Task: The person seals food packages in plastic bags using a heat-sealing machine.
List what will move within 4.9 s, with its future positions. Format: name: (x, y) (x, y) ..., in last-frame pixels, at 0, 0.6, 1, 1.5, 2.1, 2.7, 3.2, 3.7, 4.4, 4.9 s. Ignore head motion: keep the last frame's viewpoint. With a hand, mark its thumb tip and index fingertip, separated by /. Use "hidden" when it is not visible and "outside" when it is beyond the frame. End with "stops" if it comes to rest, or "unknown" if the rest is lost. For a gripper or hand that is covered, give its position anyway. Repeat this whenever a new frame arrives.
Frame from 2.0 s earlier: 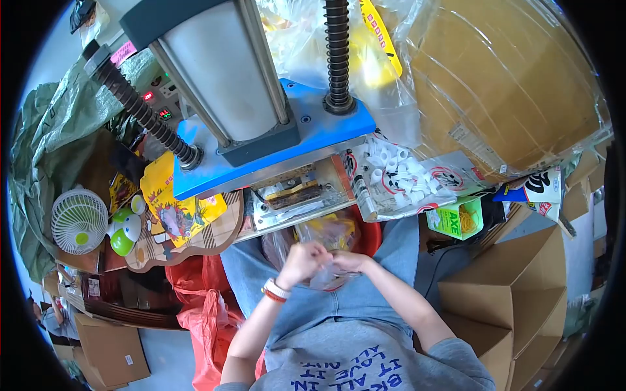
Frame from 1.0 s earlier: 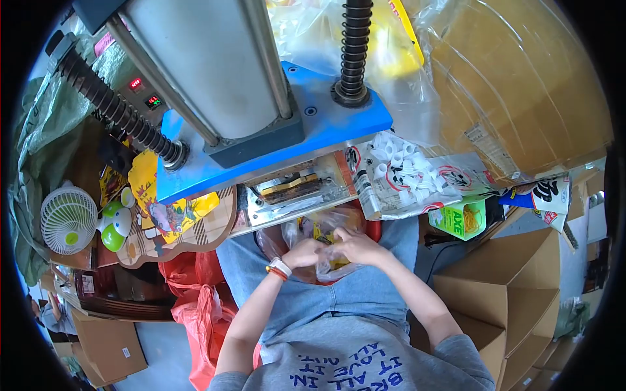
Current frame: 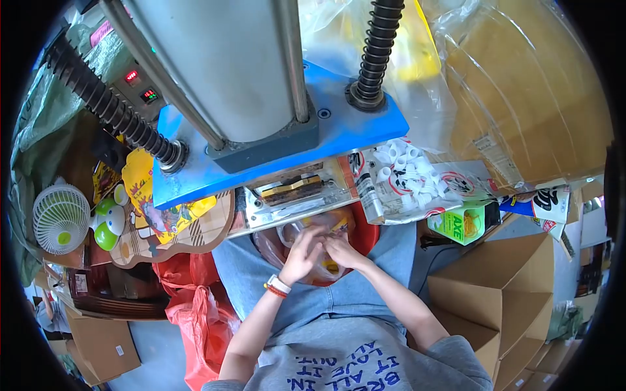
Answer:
clear plastic bag full of yellow pouches: (321, 246) (320, 249) (320, 250) (316, 247) (351, 270) (530, 377) outside hidden hidden hidden
thin clear plastic liner bag: hidden hidden hidden hidden hidden (319, 236) (319, 236) (273, 251) (262, 247) (272, 242)
left hand: (320, 244)/(325, 238) (326, 225)/(326, 231) (326, 227)/(330, 227) (317, 222)/(312, 222) (333, 252)/(335, 238) (275, 227)/(270, 212) (262, 206)/(254, 203) (264, 237)/(261, 228) (249, 231)/(248, 224) (239, 234)/(238, 230)
right hand: (320, 247)/(317, 243) (331, 239)/(329, 233) (330, 236)/(334, 236) (322, 252)/(327, 244) (332, 332)/(345, 330) unknown

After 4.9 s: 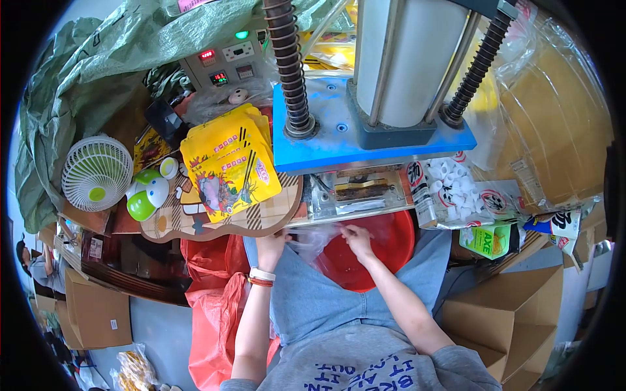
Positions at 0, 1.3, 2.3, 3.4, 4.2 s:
thin clear plastic liner bag: (315, 241) (344, 254) (362, 255) (359, 248) (359, 248)
stack of yellow pouches: (231, 164) (231, 164) (231, 164) (215, 151) (215, 150)
left hand: (286, 228)/(284, 225) (300, 200)/(292, 192) (309, 206)/(301, 198) (223, 165)/(184, 157) (220, 169)/(183, 159)
right hand: (342, 229)/(341, 231) (363, 294)/(357, 287) (416, 213)/(424, 204) (245, 147)/(279, 120) (254, 186)/(272, 142)

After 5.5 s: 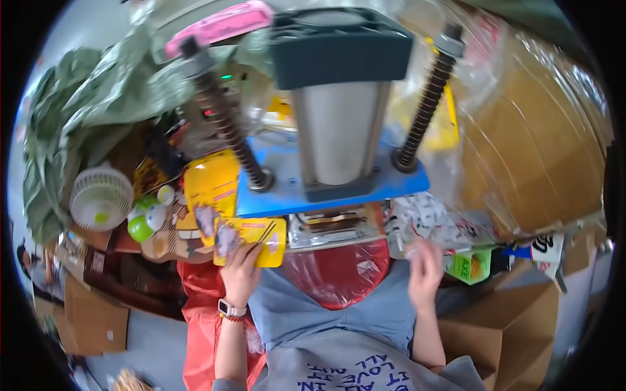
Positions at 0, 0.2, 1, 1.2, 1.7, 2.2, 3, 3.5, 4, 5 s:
yellow printed pouch: (250, 241) (260, 252) (333, 256) (336, 260) (336, 257) (336, 257) (336, 257) (336, 257) (336, 257) hidden
yellow printed pouch: hidden hidden hidden hidden (253, 250) (274, 274) (306, 291) (328, 285) (331, 287) (332, 259)
white plastic spout: (411, 253) (351, 298) hidden hidden hidden hidden hidden hidden hidden hidden
white plastic spout: hidden hidden hidden hidden hidden (424, 229) (335, 305) (351, 287) (351, 284) hidden
left hand: (253, 264)/(258, 247) (254, 273)/(260, 259) (323, 243)/(328, 242) (314, 241)/(317, 237) (251, 265)/(256, 252) (270, 288)/(271, 277) (303, 311)/(313, 296) (319, 301)/(326, 290) (330, 299)/(332, 291) (253, 272)/(255, 262)
right hand: (409, 256)/(412, 245) (350, 307)/(358, 298) (408, 229)/(413, 213) (399, 240)/(404, 233) (401, 226)/(406, 215) (416, 246)/(412, 223) (347, 318)/(331, 298) (357, 302)/(351, 278) (349, 305)/(347, 269) (401, 272)/(406, 254)

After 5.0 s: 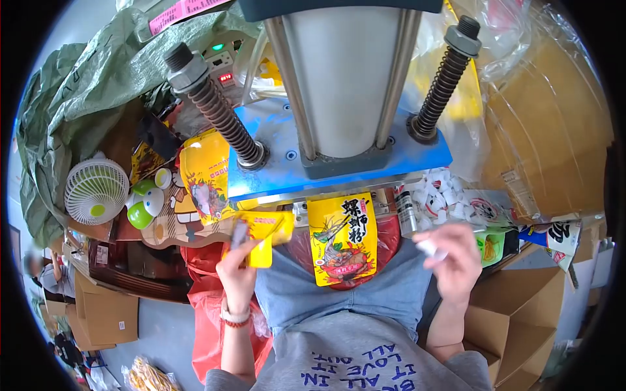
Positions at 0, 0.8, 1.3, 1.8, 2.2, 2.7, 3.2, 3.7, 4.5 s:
yellow printed pouch: (258, 235) (344, 236) (348, 238) (348, 238) hidden hidden hidden hidden hidden
yellow printed pouch: hidden hidden (253, 224) (341, 317) (349, 239) (351, 237) (351, 237) hidden hidden
yellow printed pouch: hidden hidden hidden hidden hidden (251, 222) (325, 297) (343, 241) (350, 227)
white plastic spout: (430, 248) hidden hidden (348, 219) hidden hidden hidden hidden hidden
white plastic spout: hidden hidden (413, 252) (369, 325) (364, 290) (357, 248) (349, 211) hidden hidden
white plastic spout: hidden hidden hidden hidden hidden (438, 231) (350, 312) hidden hidden
left hand: (257, 254)/(258, 243) (332, 220)/(336, 216) (259, 245)/(256, 227) (334, 309)/(335, 292) (335, 219)/(339, 214) (262, 242)/(258, 221) (311, 304)/(319, 293) (329, 222)/(335, 221) (299, 288)/(307, 276)
right hand: (420, 255)/(427, 235) (424, 221)/(432, 205) (403, 265)/(413, 242) (355, 334)/(361, 301) (423, 206)/(434, 189) (428, 246)/(431, 226) (351, 334)/(354, 312) (428, 221)/(435, 209) (346, 304)/(349, 300)

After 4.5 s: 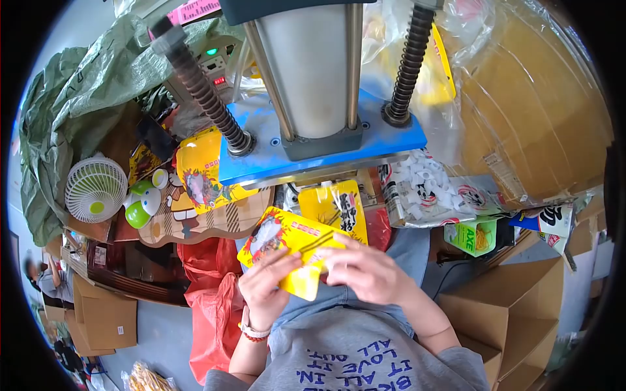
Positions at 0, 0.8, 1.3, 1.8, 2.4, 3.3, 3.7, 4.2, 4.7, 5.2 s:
yellow printed pouch: (291, 248) (329, 224) (331, 225) (331, 225) hidden hidden hidden hidden hidden hidden
yellow printed pouch: hidden hidden (246, 220) (307, 258) (332, 222) (334, 223) (334, 223) hidden hidden hidden
yellow printed pouch: hidden hidden hidden hidden hidden hidden (249, 217) (296, 240) (334, 237) (328, 217)
white plastic spout: hidden hidden (385, 253) (342, 280) (336, 246) (326, 198) hidden hidden hidden hidden
white plastic spout: hidden hidden hidden hidden hidden hidden hidden (401, 244) (333, 193) hidden
left hand: (289, 274)/(296, 260) (304, 205)/(307, 202) (253, 244)/(255, 224) (297, 279)/(307, 265) (320, 212)/(324, 210) (233, 182)/(210, 163) (254, 236)/(258, 220) (292, 262)/(296, 248) (329, 233)/(332, 230) (269, 209)/(245, 186)
right hand: (334, 286)/(334, 278) (406, 220)/(409, 210) (364, 266)/(383, 240) (341, 294)/(340, 271) (383, 282)/(381, 273) (435, 226)/(437, 209) (411, 200)/(413, 184) (400, 247)/(399, 234) (385, 228)/(398, 189) (410, 226)/(412, 213)

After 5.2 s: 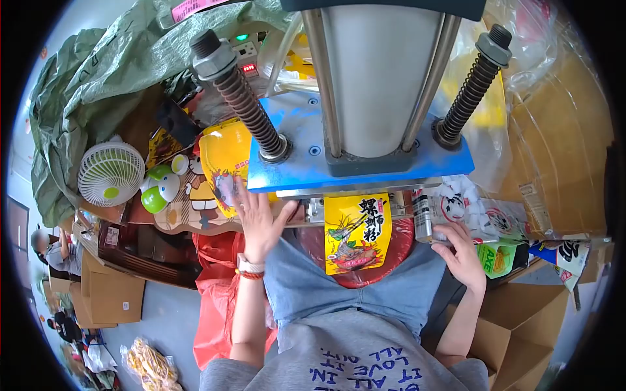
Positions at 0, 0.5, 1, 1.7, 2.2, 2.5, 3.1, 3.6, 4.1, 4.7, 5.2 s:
yellow printed pouch: hidden (309, 251) (366, 252) (364, 242) (364, 242) hidden hidden hidden hidden hidden hidden
yellow printed pouch: hidden hidden hidden (275, 223) (364, 298) (371, 240) (371, 251) (371, 251) hidden hidden hidden
yellow printed pouch: hidden hidden hidden hidden hidden hidden (275, 224) (357, 295) (367, 251) (367, 236) (367, 236)
yellow printed pouch: hidden hidden hidden hidden hidden hidden hidden hidden hidden (263, 205) (330, 287)
white plastic spout: hidden (386, 264) (364, 202) (367, 221) (369, 240) hidden hidden hidden hidden hidden hidden
white plastic spout: hidden hidden hidden (445, 252) (372, 295) (372, 284) (371, 264) (370, 246) hidden hidden hidden
white plastic spout: hidden hidden hidden hidden hidden hidden (434, 268) (380, 295) (363, 205) (366, 209) (369, 214)
white plastic spout: hidden hidden hidden hidden hidden hidden hidden hidden hidden (459, 209) (368, 316)
left hand: (294, 210)/(271, 184) (294, 272)/(306, 255) (352, 239)/(357, 237) (273, 238)/(276, 224) (341, 289)/(347, 277) (351, 221)/(356, 218) (273, 242)/(275, 227) (348, 290)/(352, 280) (353, 243)/(357, 239) (283, 227)/(273, 203) (319, 295)/(330, 284)
right hand: (436, 244)/(440, 231) (382, 278)/(381, 262) (412, 255)/(433, 214) (438, 260)/(438, 240) (367, 312)/(371, 286) (449, 227)/(460, 206) (418, 279)/(442, 257) (374, 306)/(377, 290) (418, 236)/(434, 209) (452, 217)/(460, 204) (365, 317)/(360, 294)

